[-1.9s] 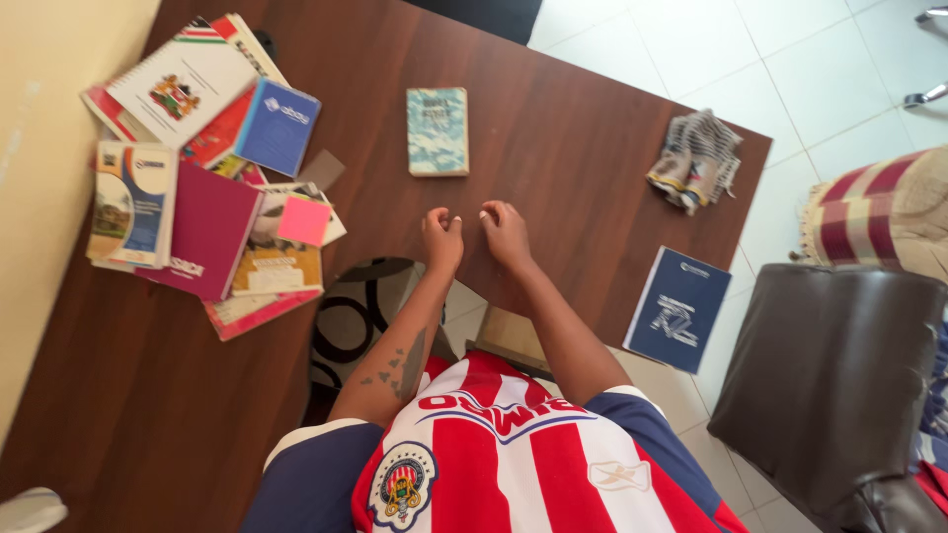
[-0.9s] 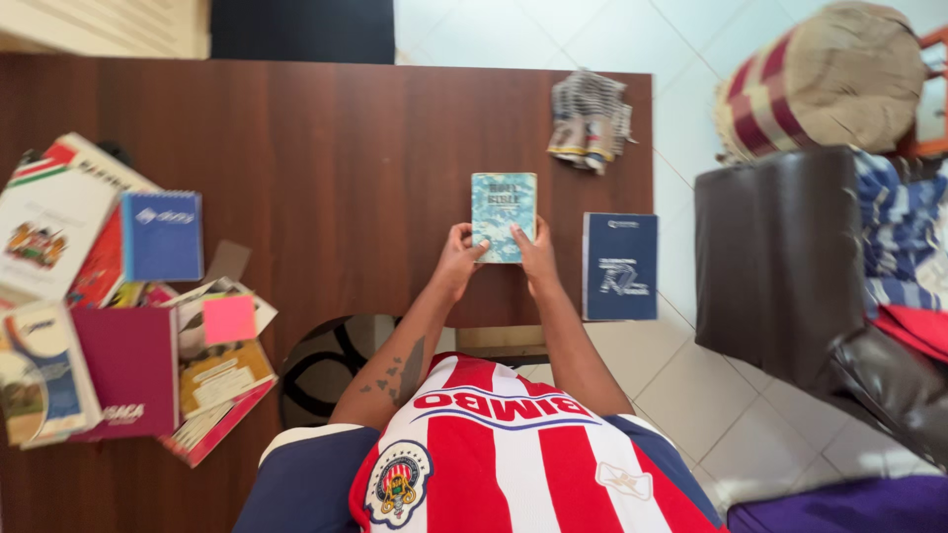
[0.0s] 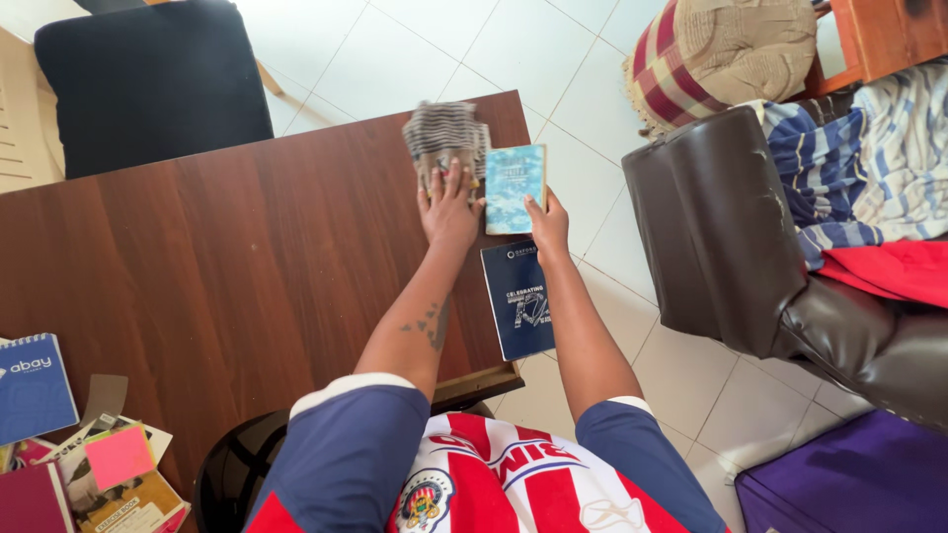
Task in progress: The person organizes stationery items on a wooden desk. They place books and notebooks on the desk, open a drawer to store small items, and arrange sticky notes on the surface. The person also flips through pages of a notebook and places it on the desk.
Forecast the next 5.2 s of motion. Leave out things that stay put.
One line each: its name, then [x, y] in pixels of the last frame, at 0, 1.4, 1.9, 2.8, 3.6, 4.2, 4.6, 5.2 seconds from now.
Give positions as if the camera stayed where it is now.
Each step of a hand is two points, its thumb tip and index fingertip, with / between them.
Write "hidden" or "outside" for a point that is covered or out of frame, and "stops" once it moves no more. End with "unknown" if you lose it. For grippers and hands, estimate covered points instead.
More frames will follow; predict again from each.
light blue camouflage Bible: [514, 190] [509, 180] [478, 181] stops
striped grey cloth: [446, 144] [357, 153] stops
pack of pink sticky notes with green patterned back: [118, 456] [118, 456] [118, 456] [118, 456] [106, 478] [89, 478] [149, 497] [271, 465]
left hand: [482, 200]/[466, 168] [497, 230]/[474, 202] [473, 299]/[455, 281] [302, 452]/[294, 438] [155, 509]/[165, 497] [115, 499]/[124, 485] [145, 516]/[141, 505] [262, 494]/[270, 478]
right hand: [527, 197]/[533, 184] [539, 197]/[562, 186] [486, 306]/[501, 268] [287, 440]/[293, 422] [137, 492]/[111, 465] [79, 477]/[82, 473] [151, 483]/[147, 481] [271, 441]/[271, 443]

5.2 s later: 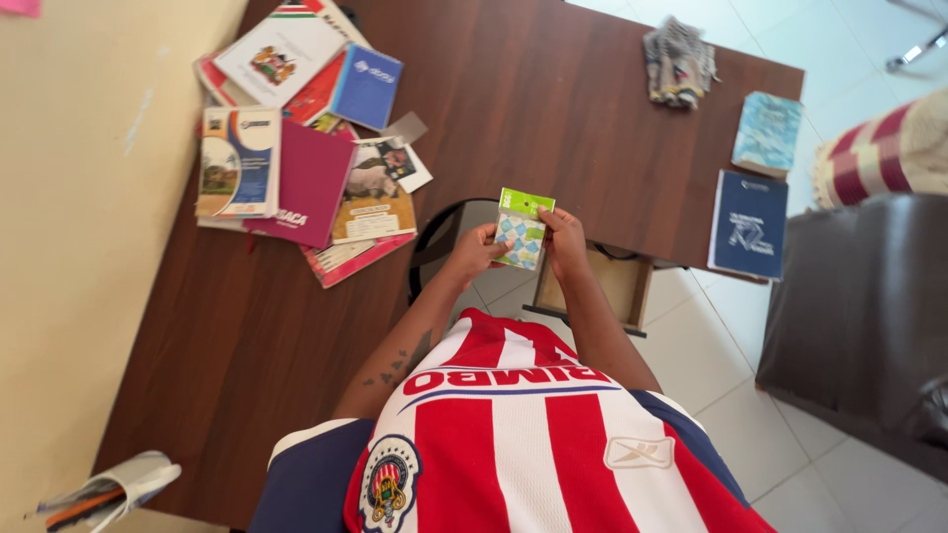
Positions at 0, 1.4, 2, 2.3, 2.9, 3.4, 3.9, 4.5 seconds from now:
pack of pink sticky notes with green patterned back: [521, 230] [661, 228] [664, 225] [680, 219] [670, 231] [670, 231] [670, 231] [674, 223]
wooden desk drawer with small items: hidden hidden hidden hidden hidden [628, 264] [612, 288] [602, 288]
left hand: [512, 242]/[515, 238] [644, 224]/[640, 227] [644, 229]/[637, 229] [638, 229]/[633, 231] [597, 256]/[596, 265] [602, 268]/[603, 272] [597, 308]/[598, 316] [587, 320]/[591, 332]
right hand: [543, 208]/[535, 212] [677, 236]/[673, 233] [674, 242]/[682, 235] [675, 243]/[692, 229] [690, 263]/[645, 253] [674, 282]/[636, 272] [625, 320]/[609, 340] [651, 230]/[697, 221]

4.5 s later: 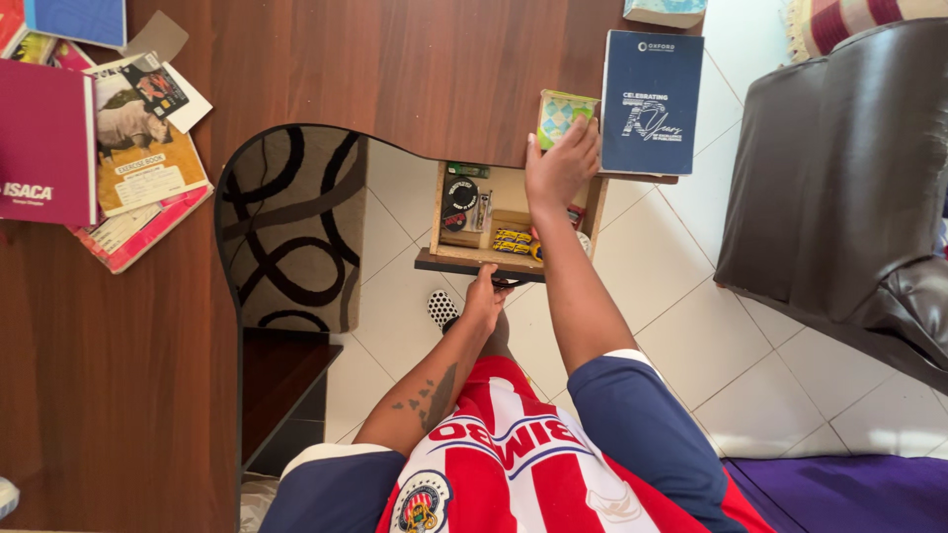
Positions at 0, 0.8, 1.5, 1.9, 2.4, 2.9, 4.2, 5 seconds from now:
pack of pink sticky notes with green patterned back: [564, 120] [517, 180] hidden hidden hidden hidden hidden hidden
wooden desk drawer with small items: [508, 222] [512, 224] [514, 221] [520, 210] [524, 168] hidden [482, 177] [482, 177]
black and white cards: [166, 95] [166, 95] [166, 95] [166, 95] [166, 95] [166, 95] [166, 95] [211, 131]
left hand: [493, 265]/[503, 277] [493, 267]/[504, 276] [494, 263]/[505, 270] [483, 248]/[503, 251] [478, 182]/[508, 183] [453, 161]/[511, 152] [249, 305]/[274, 292] [170, 139]/[201, 149]
right hand: [532, 138]/[586, 113] [500, 188]/[535, 166] [502, 209]/[512, 195] [518, 261]/[519, 253] [528, 212]/[531, 187] [514, 183]/[517, 164] [251, 315]/[248, 303] [192, 114]/[211, 99]

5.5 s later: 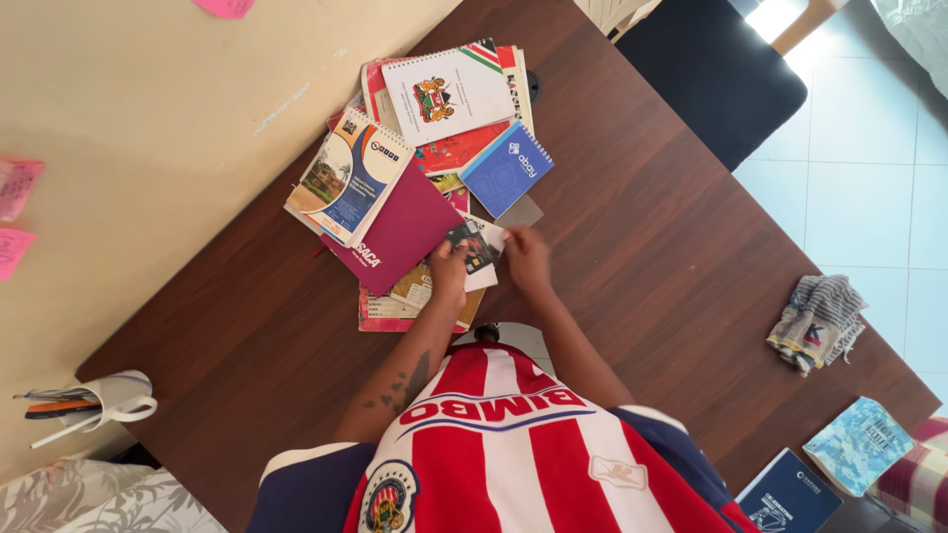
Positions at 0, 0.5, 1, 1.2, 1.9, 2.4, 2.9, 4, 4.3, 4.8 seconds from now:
black and white cards: [472, 253] [468, 268] [504, 351] [524, 394] [618, 496] [630, 503] [616, 486] [621, 473] [618, 465] [584, 435]
translucent grey plastic card: [520, 216] [518, 263] [556, 376] [563, 418] hidden hidden hidden hidden hidden hidden
left hand: [469, 242]/[475, 239] [458, 261]/[461, 252] [494, 354]/[500, 345] [517, 401]/[525, 391] [621, 503]/[627, 486] [630, 524]/[630, 493] [618, 505]/[622, 495] [630, 493]/[634, 481] [625, 477]/[627, 466] [592, 456]/[596, 448]
right hand: [505, 236]/[507, 231] [528, 253]/[526, 250] [565, 384]/[565, 374] [570, 433]/[586, 415] outside/[627, 520] outside [643, 524]/[628, 511] [643, 496]/[640, 496] [638, 490]/[635, 488] [653, 454]/[629, 439]

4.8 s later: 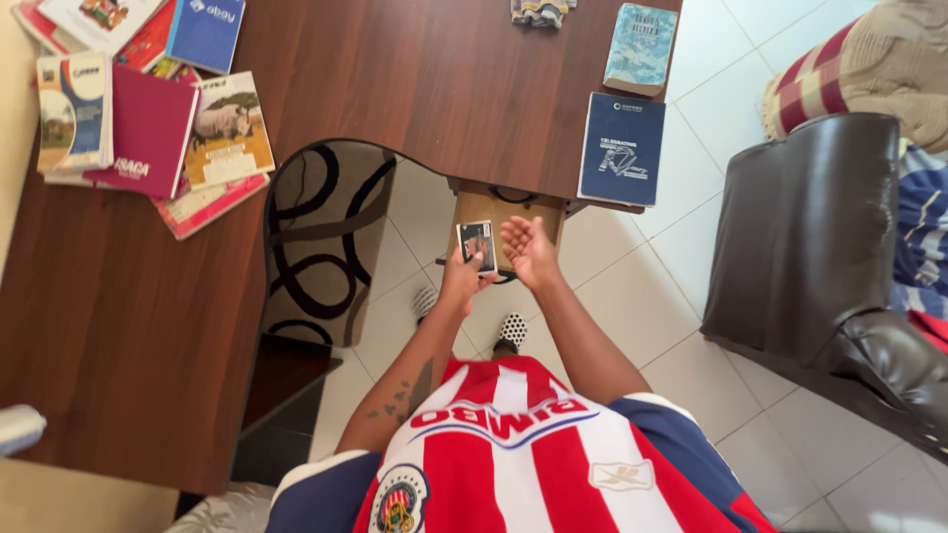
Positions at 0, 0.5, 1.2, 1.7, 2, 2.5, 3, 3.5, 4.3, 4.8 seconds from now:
wooden desk drawer with small items: [512, 190] [523, 209] [535, 233] [534, 219] stops
black and white cards: [477, 247] [478, 225] [489, 231] [492, 229] [509, 237] [515, 230] [512, 232] [519, 230] hidden hidden
left hand: [482, 254]/[485, 247] [474, 229]/[483, 224] [485, 235]/[494, 231] [489, 235]/[497, 232] [503, 238]/[511, 236] [510, 235]/[505, 227] [507, 233]/[500, 230] [511, 229]/[507, 233] [498, 223]/[498, 226] [499, 232]/[502, 237]
right hand: [536, 218]/[514, 223] [569, 211]/[539, 191] [550, 264]/[523, 259] [522, 253]/[521, 252] [530, 234]/[526, 231] [528, 227]/[521, 220] [519, 239]/[518, 231] [523, 246]/[521, 245] [540, 191]/[541, 188] [548, 170]/[539, 166]

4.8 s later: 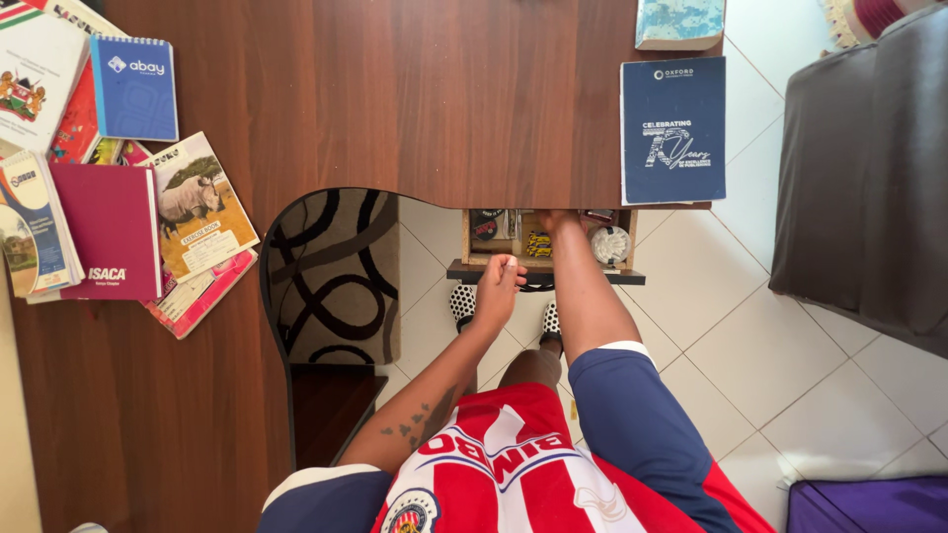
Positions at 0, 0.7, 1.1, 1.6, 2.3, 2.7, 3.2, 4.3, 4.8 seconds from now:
wooden desk drawer with small items: [545, 244] [539, 252] [537, 233] [525, 234] [509, 236] [509, 236] [509, 236] hidden hidden
exercise book with rhino cover: [199, 207] [199, 207] [199, 207] [199, 207] [199, 207] [199, 207] [199, 207] [273, 162] [321, 121]
left hand: [512, 260]/[517, 262] [516, 287]/[534, 288] [490, 253]/[531, 253] [485, 220]/[539, 207] [427, 298]/[446, 292] [332, 340]/[351, 339] [247, 373]/[263, 358] [218, 207]/[261, 209] [248, 158]/[240, 143]
right hand: [558, 164]/[546, 158] [560, 294]/[577, 291] [577, 260]/[564, 241] [608, 220]/[571, 199] [466, 279]/[449, 296] [355, 329]/[345, 349] [299, 307]/[295, 322] [232, 187]/[236, 193] [313, 100]/[307, 84]

